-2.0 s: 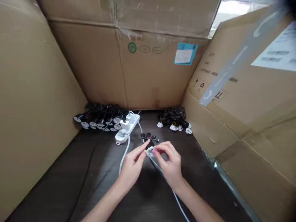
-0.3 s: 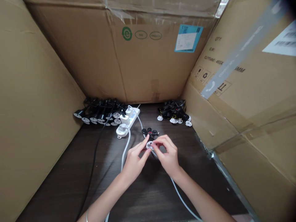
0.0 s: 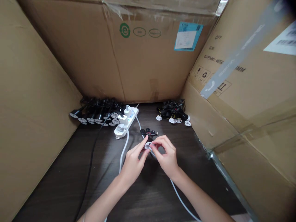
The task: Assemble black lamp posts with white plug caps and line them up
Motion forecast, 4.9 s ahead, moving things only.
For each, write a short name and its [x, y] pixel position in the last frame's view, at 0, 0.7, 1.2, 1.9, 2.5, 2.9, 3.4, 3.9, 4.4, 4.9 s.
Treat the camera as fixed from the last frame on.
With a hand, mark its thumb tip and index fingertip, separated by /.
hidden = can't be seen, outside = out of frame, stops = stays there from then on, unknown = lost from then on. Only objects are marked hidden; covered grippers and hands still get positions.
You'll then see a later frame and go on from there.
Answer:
left hand: [148, 151]/[148, 136] [147, 148]/[146, 143] [147, 148]/[145, 140] [147, 147]/[146, 144] [148, 147]/[146, 147] [147, 147]/[145, 146] [150, 151]/[147, 146] [148, 150]/[146, 142] [145, 147]/[146, 146] [150, 154]/[149, 146]
right hand: [153, 145]/[152, 145] [151, 146]/[150, 143] [151, 146]/[150, 141] [151, 148]/[148, 141] [150, 148]/[146, 143] [148, 153]/[144, 139] [150, 152]/[146, 142] [151, 149]/[146, 137] [150, 151]/[146, 141] [152, 147]/[149, 141]

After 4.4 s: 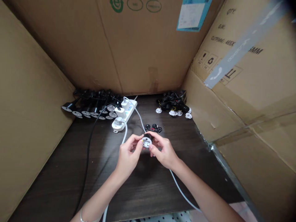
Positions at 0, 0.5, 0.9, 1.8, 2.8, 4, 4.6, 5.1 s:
black three-lantern lamp post with white base cap: [149, 136] [150, 137] [148, 136] [148, 133] [147, 131] [146, 131] [67, 87] [73, 101]
left hand: [144, 141]/[144, 140] [149, 148]/[148, 140] [149, 146]/[146, 135] [144, 144]/[146, 135] [142, 143]/[144, 132] [144, 141]/[146, 132] [69, 100]/[57, 92] [76, 106]/[76, 103]
right hand: [149, 145]/[145, 135] [151, 141]/[147, 135] [151, 142]/[145, 133] [151, 147]/[146, 135] [150, 145]/[147, 131] [149, 143]/[145, 132] [155, 144]/[155, 129] [155, 142]/[154, 129]

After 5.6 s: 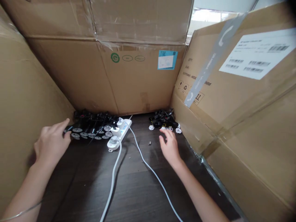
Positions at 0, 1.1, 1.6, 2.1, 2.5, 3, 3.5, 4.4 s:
black three-lantern lamp post with wired white base cap: hidden [147, 136] [144, 150] [136, 144] [135, 144] [134, 146] stops
left hand: [74, 128]/[69, 120] [139, 162]/[133, 141] [139, 163]/[139, 149] [134, 154]/[133, 147] [134, 155]/[137, 148] [131, 151]/[133, 148] [130, 150]/[133, 147] [133, 153]/[135, 148]
right hand: [162, 136]/[159, 130] [161, 125]/[161, 122] [153, 137]/[151, 134] [141, 155]/[142, 149] [141, 154]/[137, 149] [150, 154]/[146, 144] [138, 161]/[139, 154] [142, 158]/[138, 154]

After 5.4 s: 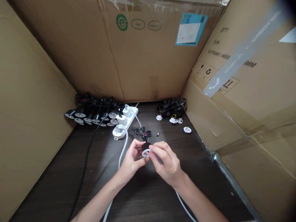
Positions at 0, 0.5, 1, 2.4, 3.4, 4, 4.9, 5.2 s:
left hand: [150, 158]/[144, 147] [151, 156]/[145, 146] [148, 154]/[145, 147] [150, 155]/[147, 146] [148, 154]/[146, 147] [148, 150]/[147, 148] [150, 152]/[147, 149] [148, 150]/[145, 146]
right hand: [153, 154]/[149, 147] [153, 150]/[150, 149] [154, 151]/[152, 150] [151, 148]/[144, 139] [150, 152]/[145, 139] [154, 149]/[146, 144] [155, 150]/[147, 147] [158, 147]/[154, 135]

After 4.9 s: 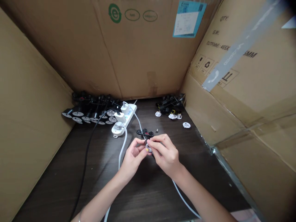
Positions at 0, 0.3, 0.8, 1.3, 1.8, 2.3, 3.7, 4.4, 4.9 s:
left hand: [149, 148]/[146, 145] [147, 146]/[144, 143] [146, 146]/[145, 145] [146, 146]/[142, 147] [147, 150]/[144, 145] [148, 150]/[146, 145] [144, 148]/[143, 137] [144, 146]/[145, 137] [144, 146]/[145, 132]
right hand: [153, 146]/[145, 143] [156, 143]/[153, 131] [149, 144]/[143, 137] [146, 151]/[140, 140] [147, 152]/[143, 136] [148, 152]/[144, 136] [152, 145]/[144, 134] [148, 146]/[142, 140] [150, 146]/[144, 138]

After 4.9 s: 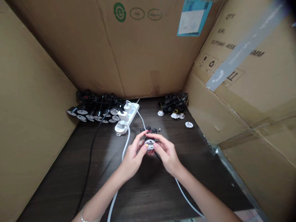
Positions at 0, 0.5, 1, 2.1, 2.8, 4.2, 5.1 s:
black three-lantern lamp post with wired white base cap: [149, 139] [149, 138] [149, 138] [149, 133] [150, 133] [137, 116] [83, 103]
left hand: [148, 144]/[148, 131] [147, 144]/[149, 133] [149, 148]/[149, 134] [145, 147]/[146, 135] [146, 148]/[147, 132] [127, 135]/[134, 122] [88, 111]/[90, 103]
right hand: [153, 144]/[148, 136] [153, 146]/[148, 136] [153, 148]/[148, 137] [153, 150]/[145, 141] [155, 150]/[147, 140] [158, 154]/[164, 136] [162, 141]/[163, 128]

